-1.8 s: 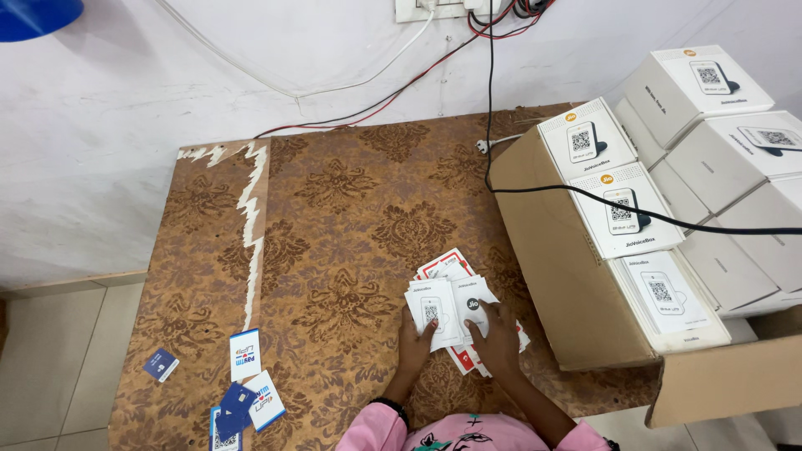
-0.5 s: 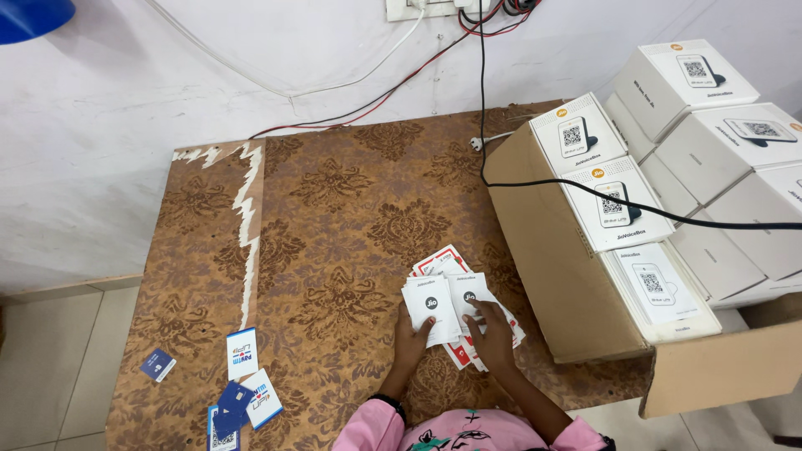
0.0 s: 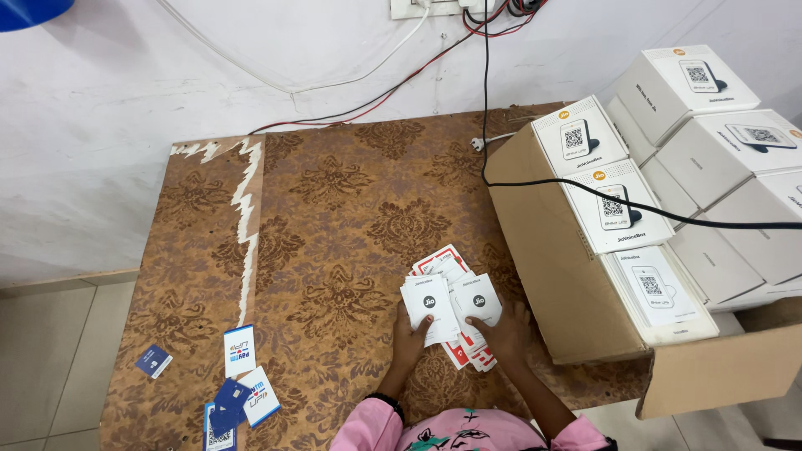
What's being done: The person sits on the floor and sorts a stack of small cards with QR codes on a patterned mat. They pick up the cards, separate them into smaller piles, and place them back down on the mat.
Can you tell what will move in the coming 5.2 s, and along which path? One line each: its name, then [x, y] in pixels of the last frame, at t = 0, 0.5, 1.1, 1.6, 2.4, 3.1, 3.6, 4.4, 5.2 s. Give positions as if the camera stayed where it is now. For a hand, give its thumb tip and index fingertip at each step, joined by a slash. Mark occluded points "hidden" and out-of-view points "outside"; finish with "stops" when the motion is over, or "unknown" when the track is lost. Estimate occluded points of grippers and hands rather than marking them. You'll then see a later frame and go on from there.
stack of white Jio leaflets: [430, 309] [429, 309] [473, 300] [468, 307] [558, 284] [636, 287] [653, 285] stops
stack of white Jio leaflets: hidden hidden hidden hidden [468, 304] [468, 304] [468, 304] [458, 312] [442, 319]
left hand: [430, 315]/[417, 296] [430, 313]/[419, 300] [465, 315]/[459, 293] [466, 314]/[461, 288] [552, 288]/[536, 242] [644, 283]/[632, 254] [618, 310]/[618, 274] [437, 323]/[430, 306] [433, 319]/[425, 309]
right hand: [469, 322]/[500, 297] [497, 302]/[503, 301] [481, 307]/[484, 301] [480, 310]/[480, 301] [596, 308]/[611, 285] [678, 301]/[689, 286] [645, 309]/[649, 294] [455, 346]/[477, 312] [483, 324]/[500, 308]

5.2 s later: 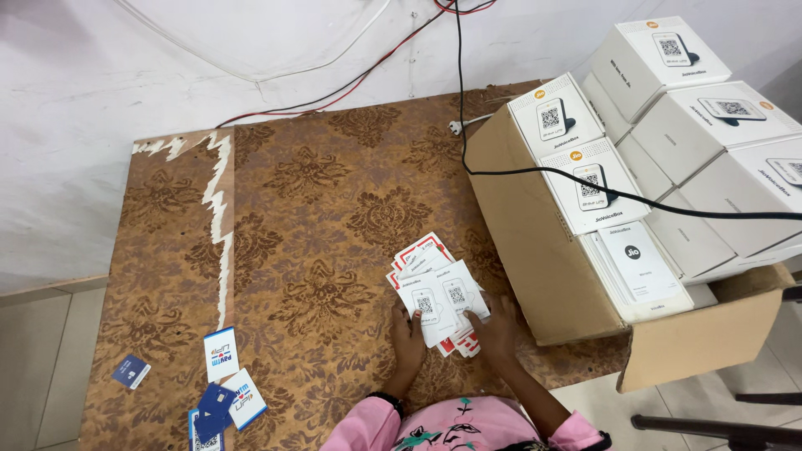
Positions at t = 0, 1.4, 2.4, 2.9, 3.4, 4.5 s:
right hand: [468, 312]/[484, 295] [486, 287]/[491, 288] [470, 281]/[476, 277] [465, 288]/[477, 287] [483, 280]/[481, 273] [477, 277]/[484, 278]

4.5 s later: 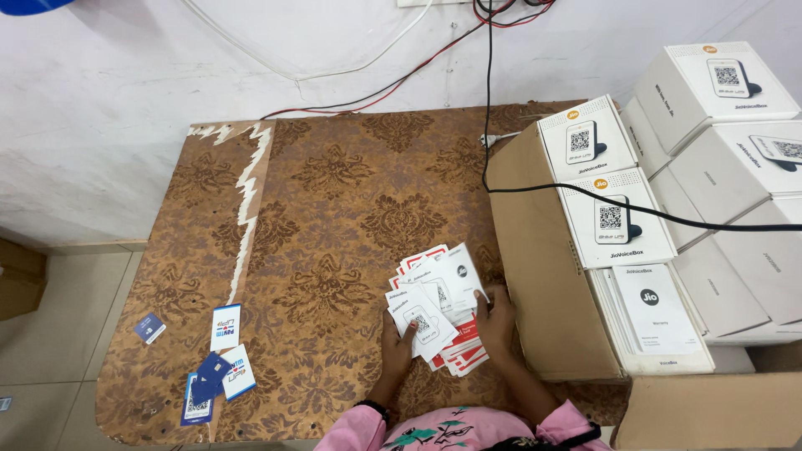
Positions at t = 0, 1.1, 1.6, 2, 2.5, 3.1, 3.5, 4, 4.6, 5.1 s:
stack of white Jio leaflets: [421, 321] [449, 292] [446, 296] [505, 262] [644, 297] [652, 300] stops
stack of white Jio leaflets: hidden hidden hidden [442, 288] [442, 288] [442, 288] [443, 294] [435, 290] [417, 304] [403, 305]
left hand: [414, 321]/[402, 303] [448, 299]/[440, 280] [436, 309]/[432, 299] [498, 289]/[485, 251] [634, 336]/[613, 271] [584, 340]/[592, 304] [431, 306]/[429, 292] [406, 313]/[407, 308] [403, 312]/[405, 303] [398, 313]/[391, 302]
right hand: [476, 293]/[484, 295] [460, 296]/[462, 282] [463, 303]/[462, 293] [531, 290]/[541, 260] [688, 320]/[710, 305] [676, 317]/[689, 305] [476, 322]/[473, 308] [435, 323]/[445, 296] [415, 337]/[418, 332] [435, 318]/[446, 290]

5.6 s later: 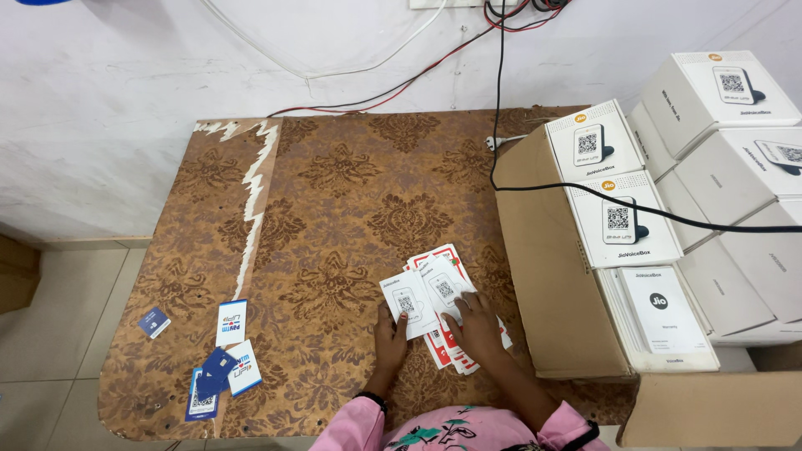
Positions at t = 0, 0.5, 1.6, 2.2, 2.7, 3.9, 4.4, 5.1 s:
right hand: [449, 317]/[458, 300] [460, 315]/[476, 293] [446, 316]/[447, 310] [473, 306]/[481, 305] [465, 309]/[478, 312] [481, 307]/[492, 286] [479, 309]/[484, 291] [460, 319]/[477, 301]

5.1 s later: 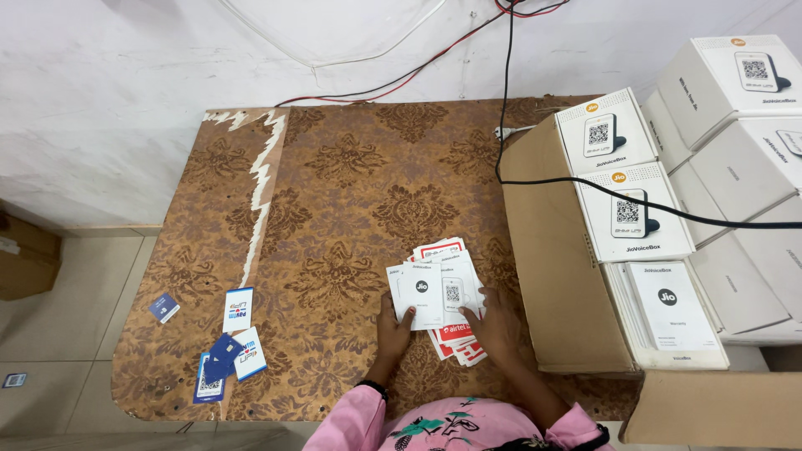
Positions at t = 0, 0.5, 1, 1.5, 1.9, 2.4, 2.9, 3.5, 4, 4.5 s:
stack of white Jio leaflets: [420, 296] [416, 294] [414, 296] [427, 295] [451, 280] [456, 294] [502, 288] [676, 295] stops
left hand: [412, 306]/[401, 290] [405, 307]/[400, 291] [408, 303]/[402, 293] [420, 308]/[416, 294] [441, 285]/[435, 261] [442, 285]/[442, 272] [491, 289]/[485, 262] [657, 312]/[644, 261] [675, 348]/[638, 275] [668, 345]/[632, 279]
right hand: [464, 310]/[482, 293] [459, 317]/[480, 301] [462, 303]/[465, 304] [448, 313]/[459, 289] [461, 284]/[462, 271] [462, 299]/[467, 289] [514, 311]/[526, 296] [699, 317]/[723, 294] [699, 351]/[712, 300] [701, 338]/[710, 299]

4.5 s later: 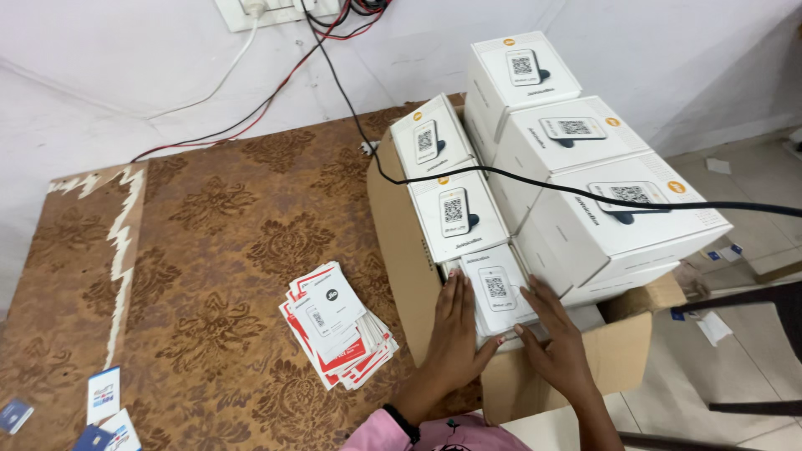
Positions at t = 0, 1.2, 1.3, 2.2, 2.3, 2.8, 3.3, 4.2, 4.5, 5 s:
white leaflet with Jio logo: [335, 301] [343, 302] [342, 301] [311, 328] [307, 331] [297, 330] [297, 329] [296, 329] [295, 331] [291, 335]
white leaflet with QR code: hidden hidden hidden [331, 315] [326, 319] [323, 316] [327, 313] [338, 316] [328, 324] [312, 336]
left hand: [501, 336]/[464, 280] [305, 336]/[306, 327] [306, 335]/[308, 328] [303, 344]/[292, 323] [299, 346]/[287, 326] [288, 345]/[279, 329] [287, 345]/[280, 329] [287, 345]/[281, 329] [285, 346]/[281, 328] [291, 349]/[289, 332]
right hand: [523, 324]/[524, 287] [352, 315]/[367, 294] [355, 316]/[367, 298] [338, 337]/[344, 329] [332, 340]/[343, 323] [321, 346]/[342, 314] [325, 341]/[346, 313] [355, 319]/[363, 310] [345, 318]/[335, 315] [311, 319]/[327, 290]

